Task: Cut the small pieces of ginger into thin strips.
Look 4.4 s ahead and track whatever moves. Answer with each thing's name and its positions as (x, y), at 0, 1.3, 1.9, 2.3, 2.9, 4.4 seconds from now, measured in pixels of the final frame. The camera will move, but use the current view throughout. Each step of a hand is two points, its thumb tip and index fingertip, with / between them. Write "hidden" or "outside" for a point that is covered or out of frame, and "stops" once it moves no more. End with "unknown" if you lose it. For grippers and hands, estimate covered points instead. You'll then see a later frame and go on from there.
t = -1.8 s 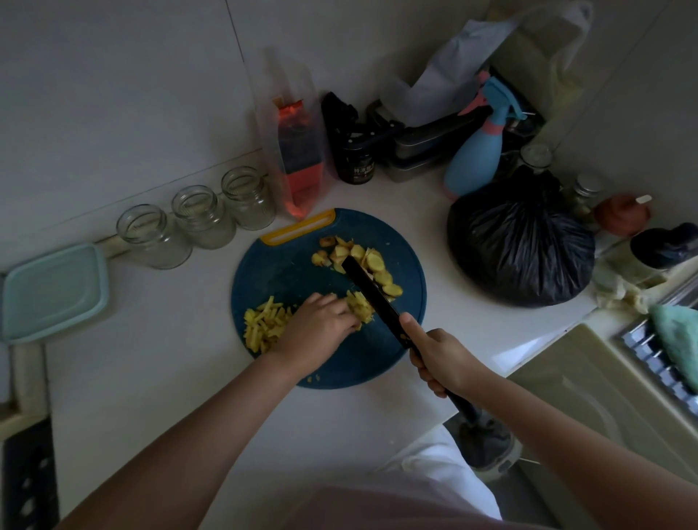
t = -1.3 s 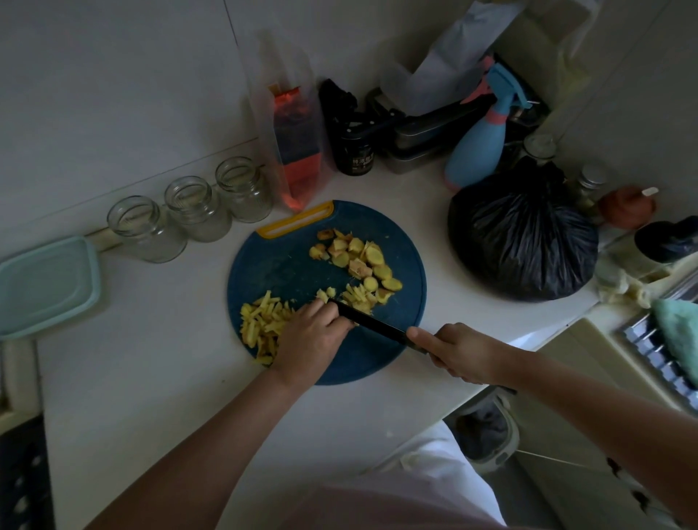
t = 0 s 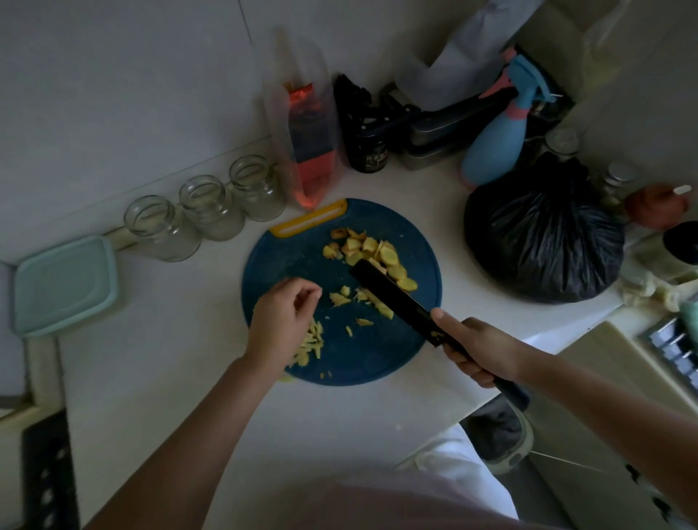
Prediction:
black kitchen knife: (434, 330) (410, 350) (396, 352) (400, 357) (374, 339) (388, 343)
small ginger piece: (339, 298) (344, 312) (347, 326) stops
left hand: (316, 293)/(318, 291) (345, 312)/(342, 319) (346, 323)/(339, 338) (344, 320)/(334, 336) (343, 319)/(335, 334) (343, 323)/(330, 332)
right hand: (427, 310)/(462, 351) (403, 324)/(426, 378) (395, 334)/(426, 380) (394, 333)/(428, 376) (368, 317)/(392, 366) (383, 324)/(403, 367)

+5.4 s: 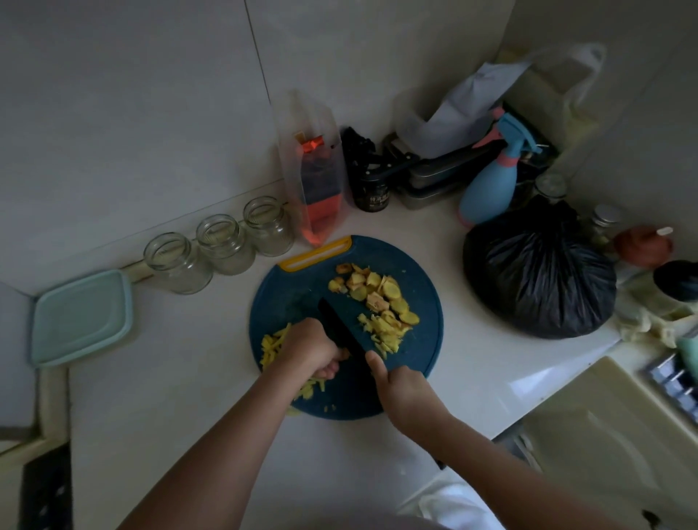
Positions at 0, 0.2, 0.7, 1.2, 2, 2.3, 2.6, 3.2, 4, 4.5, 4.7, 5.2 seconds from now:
black kitchen knife: (373, 369) (370, 373) (341, 353) (388, 346) (449, 306) (449, 308) (446, 306) (443, 304) stops
bunch of ginger strips: (384, 331) (384, 331) (384, 331) (391, 327) (393, 332) (381, 344) (370, 341) (374, 338) hidden hidden hidden hidden
left hand: (348, 351)/(335, 363) (339, 352)/(334, 364) (327, 344)/(333, 360) (346, 352)/(335, 364) (414, 341)/(394, 317) (400, 341)/(382, 334) (394, 341)/(376, 320) (398, 336)/(383, 328) (341, 322)/(331, 324) (381, 305)/(377, 291) (377, 309)/(371, 306) (372, 303)/(366, 301)
right hand: (368, 352)/(382, 394) (367, 361)/(375, 369) (342, 338)/(351, 364) (377, 333)/(389, 372) (449, 287)/(459, 331) (447, 288)/(461, 329) (446, 284)/(457, 326) (441, 280)/(450, 323) (440, 281)/(447, 324) (436, 283)/(439, 325) stops

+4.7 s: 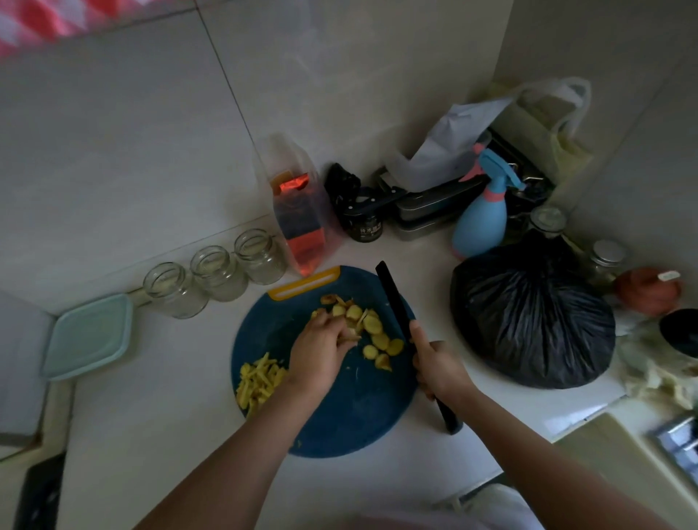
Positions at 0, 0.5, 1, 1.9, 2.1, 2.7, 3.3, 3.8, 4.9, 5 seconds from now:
black kitchen knife: (414, 342) (415, 340) (414, 340) (416, 339) (417, 339) (419, 339) (417, 341) (403, 405) (383, 405) (382, 408)
stack of ginger slices: (350, 332) (345, 335) (358, 333) (380, 337) (381, 329) (390, 345) (366, 350) (323, 375) (332, 375) (332, 377)
left hand: (353, 343)/(346, 340) (348, 337)/(341, 335) (371, 327)/(373, 308) (380, 347)/(388, 328) (381, 331)/(386, 323) (397, 337)/(396, 328) (363, 348)/(367, 338) (318, 370)/(318, 360) (340, 383)/(331, 374) (339, 389)/(331, 378)
right hand: (411, 319)/(416, 364) (412, 318)/(416, 361) (412, 317)/(416, 361) (416, 316)/(420, 359) (417, 316)/(420, 360) (420, 316)/(420, 358) (412, 316)/(420, 360) (389, 373)/(422, 422) (370, 386)/(393, 432) (368, 386)/(392, 433)

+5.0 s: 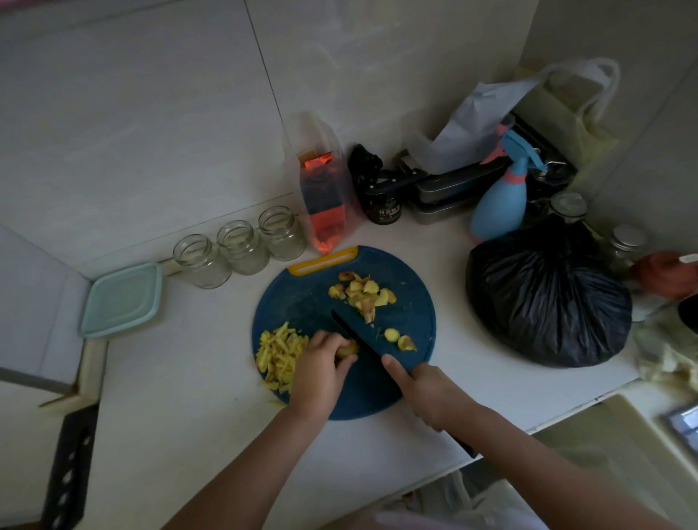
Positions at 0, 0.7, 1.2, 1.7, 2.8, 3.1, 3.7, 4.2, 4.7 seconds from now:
black kitchen knife: (397, 375) (397, 373) (393, 367) (390, 355) (378, 358) stops
left hand: (355, 359)/(347, 348) (353, 358)/(349, 354) (352, 359)/(347, 357) (350, 359)/(348, 357) (355, 350)/(348, 337) (295, 376)/(294, 374) (274, 408)/(265, 414) (286, 354)/(283, 362) (326, 334)/(324, 331)
right hand: (384, 354)/(405, 399) (387, 354)/(403, 398) (377, 341)/(400, 386) (376, 331)/(402, 368) (363, 339)/(384, 372) stops

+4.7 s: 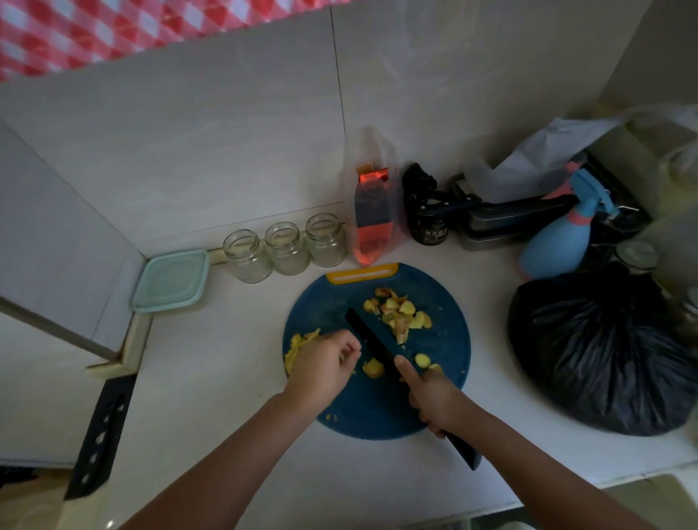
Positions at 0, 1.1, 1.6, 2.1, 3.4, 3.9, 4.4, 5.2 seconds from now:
black kitchen knife: (407, 381) (411, 383) (410, 385) (401, 370) (392, 382) (411, 387) (408, 397) (388, 373)
left hand: (358, 348)/(356, 345) (380, 372)/(373, 374) (376, 369)/(371, 377) (376, 369)/(371, 377) (373, 372)/(373, 379) (370, 382)/(366, 382) (369, 383)/(365, 383) (366, 377)/(368, 381)
right hand: (397, 355)/(411, 396) (398, 361)/(420, 400) (391, 358)/(415, 402) (390, 342)/(410, 388) (397, 357)/(394, 396) (398, 356)/(419, 396) (392, 367)/(414, 413) (381, 345)/(390, 389)

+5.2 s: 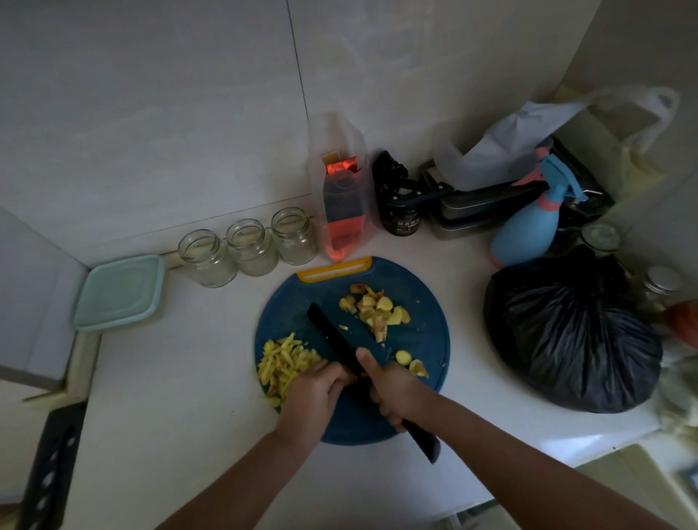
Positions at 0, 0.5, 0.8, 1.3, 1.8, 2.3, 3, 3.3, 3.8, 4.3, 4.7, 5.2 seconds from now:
black kitchen knife: (369, 377) (387, 398) (385, 400) (380, 399) (351, 382) (399, 386) (417, 367) (458, 351) (460, 342) (458, 339) (451, 338) (450, 327)
stack of ginger slices: (349, 378) (348, 375) (347, 379) (344, 380) (337, 376) (362, 371) (362, 371) (362, 371) (371, 371) (345, 359) hidden hidden
left hand: (346, 381)/(348, 385) (343, 386)/(342, 387) (342, 390)/(342, 389) (341, 388)/(339, 389) (332, 392)/(336, 395) (335, 377)/(342, 377) (353, 406)/(369, 350) (352, 362)/(333, 319) (404, 381)/(394, 351) (372, 355)/(367, 344) (360, 377)/(358, 379) (367, 311)/(360, 307)
right hand: (359, 347)/(373, 394) (375, 362)/(397, 415) (374, 367)/(396, 420) (367, 366)/(388, 418) (339, 357)/(349, 387) (384, 358)/(411, 405) (410, 366)/(425, 364) (453, 354)/(473, 362) (452, 346)/(483, 374) (452, 346)/(468, 371) (444, 342)/(461, 368) (435, 329)/(441, 346)

